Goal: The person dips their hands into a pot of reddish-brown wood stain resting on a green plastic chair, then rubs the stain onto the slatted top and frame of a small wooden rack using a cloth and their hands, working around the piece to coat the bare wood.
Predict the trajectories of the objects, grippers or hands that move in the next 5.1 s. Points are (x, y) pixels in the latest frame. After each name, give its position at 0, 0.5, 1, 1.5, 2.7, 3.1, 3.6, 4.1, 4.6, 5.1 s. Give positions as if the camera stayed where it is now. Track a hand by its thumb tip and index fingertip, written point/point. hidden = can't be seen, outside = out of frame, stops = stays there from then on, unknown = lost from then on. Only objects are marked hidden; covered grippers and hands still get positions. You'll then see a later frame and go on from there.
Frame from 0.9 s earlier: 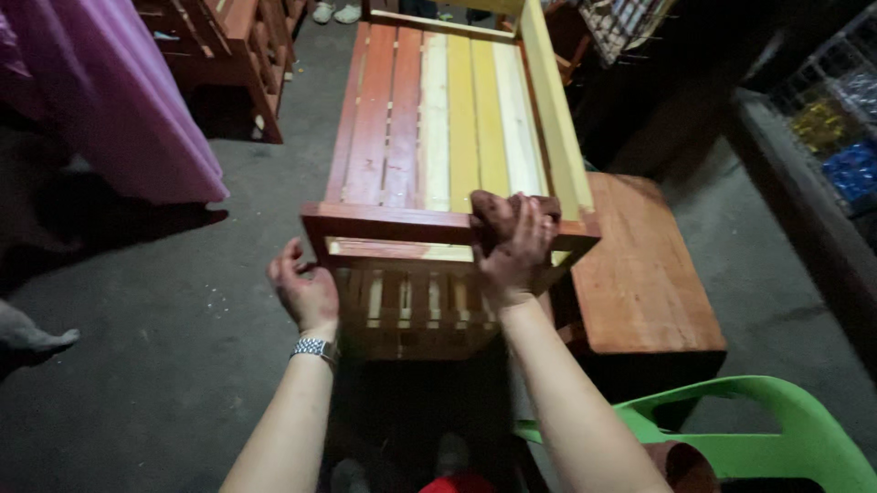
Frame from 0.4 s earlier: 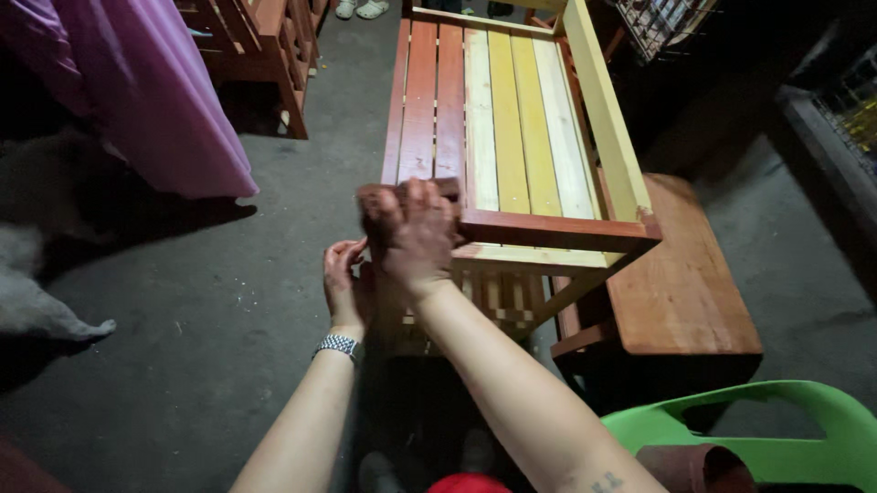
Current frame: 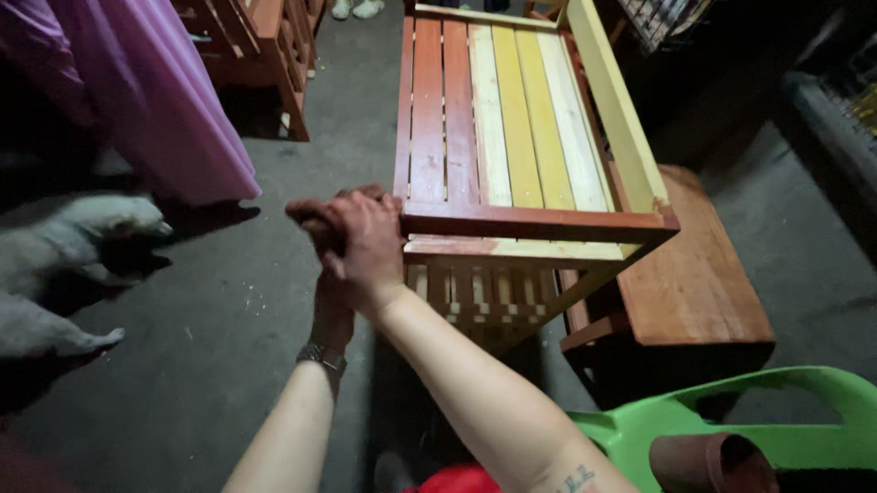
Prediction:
brown stain-soaked cloth: (333, 222) (409, 285) (444, 315) (449, 297) (408, 272) (419, 286) (420, 288) (445, 297) (422, 271) (436, 307)
left hand: (345, 256)/(345, 234) (372, 257)/(376, 234) (377, 260)/(380, 242) (446, 316)/(440, 277) (385, 243)/(382, 232) (396, 246)/(397, 233) stops
right hand: (323, 249)/(330, 204) (450, 263)/(444, 246) (446, 299)/(462, 281) (466, 260)/(479, 231) (410, 271)/(408, 262) (441, 272)/(433, 258) (429, 275)/(427, 259) (454, 295)/(453, 274) (404, 278)/(422, 250) (444, 304)/(445, 279)

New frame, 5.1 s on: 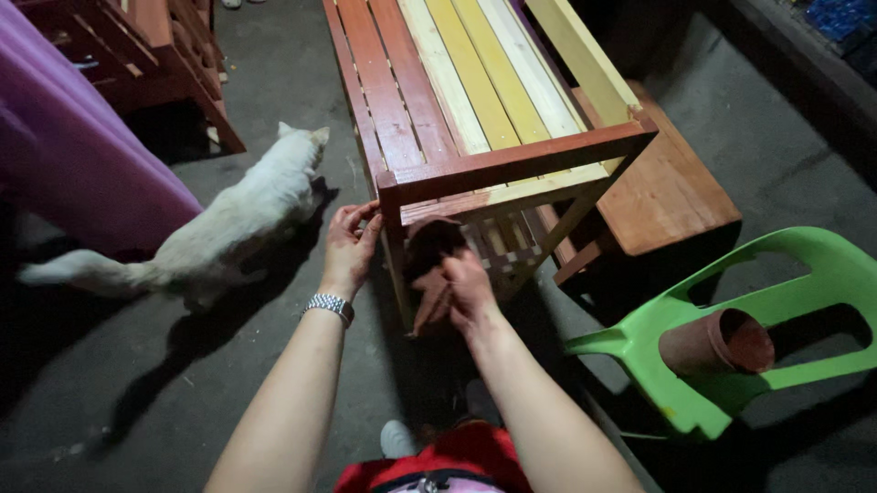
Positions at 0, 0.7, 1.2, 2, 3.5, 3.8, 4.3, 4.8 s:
brown stain-soaked cloth: (433, 267) (402, 240) (407, 240) (413, 234) (391, 239) (404, 231) stops
left hand: (381, 217)/(379, 204) (376, 222)/(375, 206) (384, 257)/(374, 234) (415, 246)/(410, 239) (374, 268)/(369, 252) (396, 246)/(393, 238) (383, 243)/(375, 231) (378, 245)/(380, 244)
right hand: (440, 262)/(434, 238) (396, 242)/(403, 208) (418, 252)/(419, 220) (426, 235)/(419, 219) (395, 262)/(392, 232) (408, 242)/(402, 220) (393, 255)/(387, 224) (394, 241)/(392, 226)

